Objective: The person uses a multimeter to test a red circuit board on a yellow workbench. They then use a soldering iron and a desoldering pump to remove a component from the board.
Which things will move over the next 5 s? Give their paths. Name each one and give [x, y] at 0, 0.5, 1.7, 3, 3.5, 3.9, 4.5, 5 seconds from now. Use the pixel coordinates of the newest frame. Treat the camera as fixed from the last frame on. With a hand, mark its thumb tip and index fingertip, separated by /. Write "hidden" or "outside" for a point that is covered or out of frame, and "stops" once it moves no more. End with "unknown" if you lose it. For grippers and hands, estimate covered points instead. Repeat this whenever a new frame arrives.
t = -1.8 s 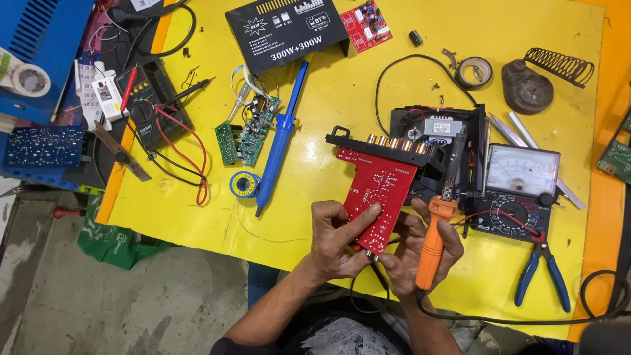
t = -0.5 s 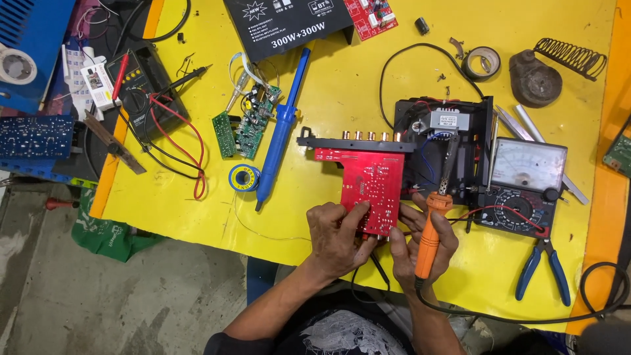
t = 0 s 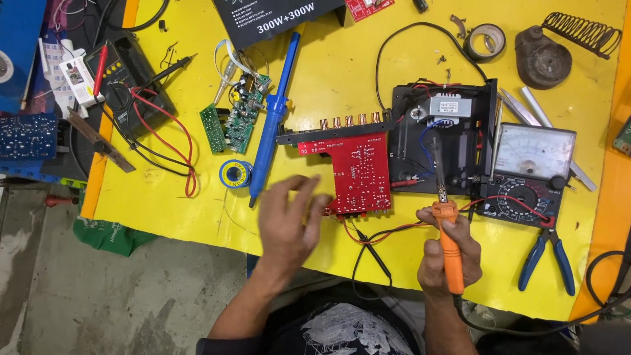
orange soldering iron: [447, 223] [444, 223] [459, 205] [447, 223] stops
blue and yellow desoldering pump: [276, 106] [269, 97] [345, 260] [267, 169] [285, 167] [285, 166] [292, 161] [284, 169]
left hand: [327, 196]/[316, 175] [267, 132]/[266, 131] [334, 276]/[324, 264] [247, 210]/[287, 132] [287, 190]/[302, 135] [289, 188]/[303, 136] [285, 192]/[309, 133] [281, 195]/[299, 148]
right hand: [433, 243]/[447, 225] [438, 241]/[449, 219] [475, 244]/[467, 211] [447, 221]/[445, 213] [449, 221]/[447, 211] [448, 222]/[446, 211] [447, 221]/[445, 212] [453, 227]/[451, 217]

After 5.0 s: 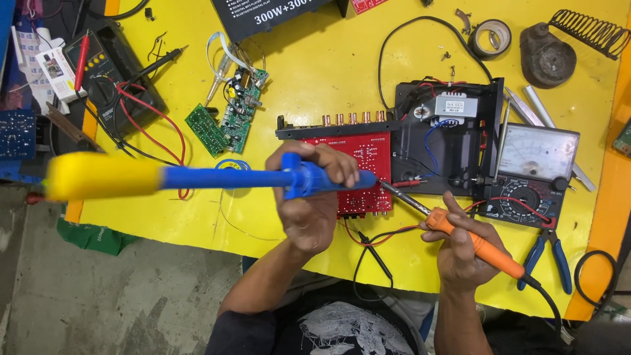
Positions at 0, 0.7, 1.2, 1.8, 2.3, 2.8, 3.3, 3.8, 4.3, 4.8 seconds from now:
red circuit board with black connector panel: [365, 163] [365, 163] [367, 167] [372, 167] [369, 166] [368, 168] [366, 171] [379, 167] [389, 171] [387, 173]
orange soldering iron: [454, 230] [410, 246] [415, 219] [400, 251] [396, 251] [377, 249] [433, 236] [430, 201] [439, 205] [445, 211]
blue and yellow desoldering pump: [290, 177] [264, 115] stops
left hand: [290, 210]/[307, 157] [305, 157]/[275, 121] [331, 164]/[321, 130] [332, 167]/[326, 133] [335, 168]/[327, 133] [335, 169]/[331, 138] [333, 168]/[328, 136] [377, 197]/[388, 178] [376, 196]/[388, 172] [373, 198]/[390, 179]
right hand: [459, 231]/[456, 220] [396, 252]/[400, 241] [389, 235]/[404, 221] [396, 253]/[389, 245] [391, 253]/[384, 245] [372, 252]/[363, 243] [418, 244]/[421, 237] [404, 217]/[422, 197] [413, 220]/[431, 201] [424, 226]/[441, 208]

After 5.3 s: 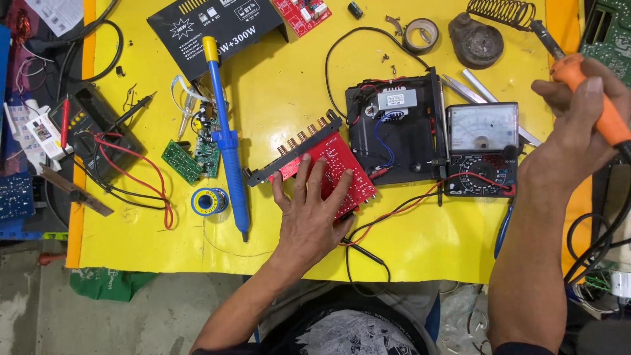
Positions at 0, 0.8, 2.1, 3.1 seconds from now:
red circuit board with black connector panel: [327, 168] [322, 168] [283, 122] [279, 139]
orange soldering iron: [579, 83] [550, 47] stops
left hand: [354, 218]/[345, 174] [354, 221]/[351, 174] [284, 123]/[273, 92] [248, 151]/[245, 129]
right hand: [589, 88]/[588, 66] [505, 115]/[491, 93] [513, 176]/[517, 172] [303, 156]/[297, 144]

